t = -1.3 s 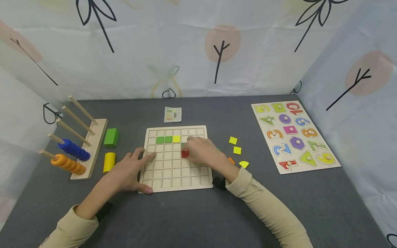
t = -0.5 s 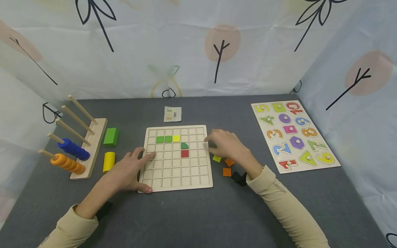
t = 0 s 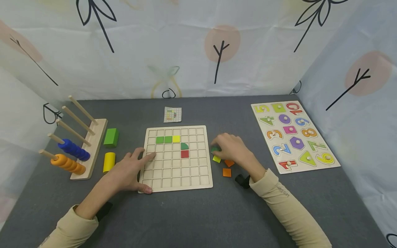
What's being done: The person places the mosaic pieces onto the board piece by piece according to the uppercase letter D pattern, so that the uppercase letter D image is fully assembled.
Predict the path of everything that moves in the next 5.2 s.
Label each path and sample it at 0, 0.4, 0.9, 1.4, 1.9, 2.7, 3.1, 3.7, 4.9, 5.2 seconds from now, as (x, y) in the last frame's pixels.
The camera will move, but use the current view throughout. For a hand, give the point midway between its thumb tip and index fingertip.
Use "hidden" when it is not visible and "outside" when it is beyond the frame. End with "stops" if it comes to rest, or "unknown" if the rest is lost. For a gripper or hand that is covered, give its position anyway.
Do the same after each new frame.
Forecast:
green quarter-circle mosaic piece: (215, 148) (214, 148) (213, 149) (211, 148) (198, 151) (192, 153) (188, 158) (185, 162) stops
right hand: (211, 151) (210, 151) (212, 155) (207, 154) (194, 153) (188, 155) (184, 160) (183, 166) (186, 164) (186, 164)

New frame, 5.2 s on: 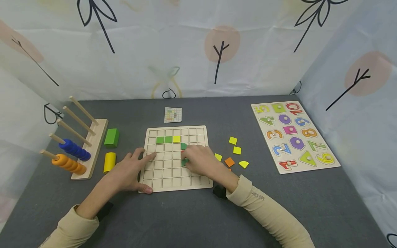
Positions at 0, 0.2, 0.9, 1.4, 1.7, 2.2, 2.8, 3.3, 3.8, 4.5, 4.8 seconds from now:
yellow quarter-circle mosaic piece: (244, 164) (244, 164) (244, 164) (244, 164) (244, 164) (244, 164) (243, 163) (243, 164) (243, 166) (237, 164) (227, 163)
right hand: (186, 164) (187, 164) (194, 157) (209, 153) (218, 154) (236, 161) (239, 166) (238, 166) (240, 171) (232, 168) (222, 168)

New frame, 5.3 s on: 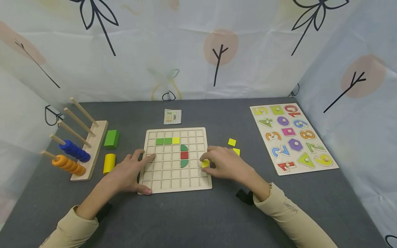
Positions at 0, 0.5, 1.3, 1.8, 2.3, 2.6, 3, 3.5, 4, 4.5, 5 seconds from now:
yellow quarter-circle mosaic piece: (205, 163) (187, 164) (176, 171) stops
right hand: (201, 168) (182, 170) (171, 176) (172, 175) (172, 175) (172, 176) (172, 176) (171, 174) (179, 166) (202, 161) (217, 167)

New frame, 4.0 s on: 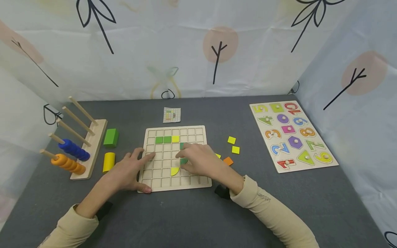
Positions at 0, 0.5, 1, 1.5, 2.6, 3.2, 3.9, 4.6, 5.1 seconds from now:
orange square mosaic piece: (226, 172) (226, 172) (226, 172) (226, 172) (224, 171) (216, 169) (190, 169) (170, 172) (167, 171)
right hand: (178, 164) (201, 159) (216, 165) (222, 175) (222, 174) (215, 173) (188, 173) (168, 174) (166, 173)

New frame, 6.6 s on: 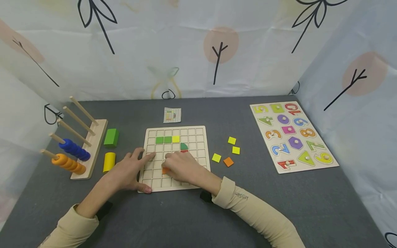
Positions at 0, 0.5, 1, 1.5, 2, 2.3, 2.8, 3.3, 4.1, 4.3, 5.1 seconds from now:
orange square mosaic piece: (228, 161) (228, 161) (228, 161) (228, 161) (228, 161) (228, 161) (228, 161) (228, 161) (226, 164) (223, 164) (202, 164)
right hand: (165, 173) (165, 175) (164, 175) (167, 169) (187, 162) (201, 159) (218, 162) (224, 166) (221, 166) (220, 166) (197, 167)

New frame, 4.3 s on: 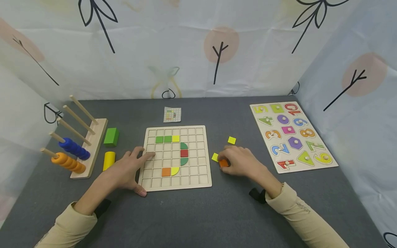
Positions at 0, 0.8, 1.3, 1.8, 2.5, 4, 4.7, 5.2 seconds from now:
orange square mosaic piece: (223, 163) (202, 163) (180, 165) (160, 172) (155, 172) stops
right hand: (219, 166) (197, 167) (176, 168) (157, 175) (155, 176) (168, 164) (200, 156) (211, 159)

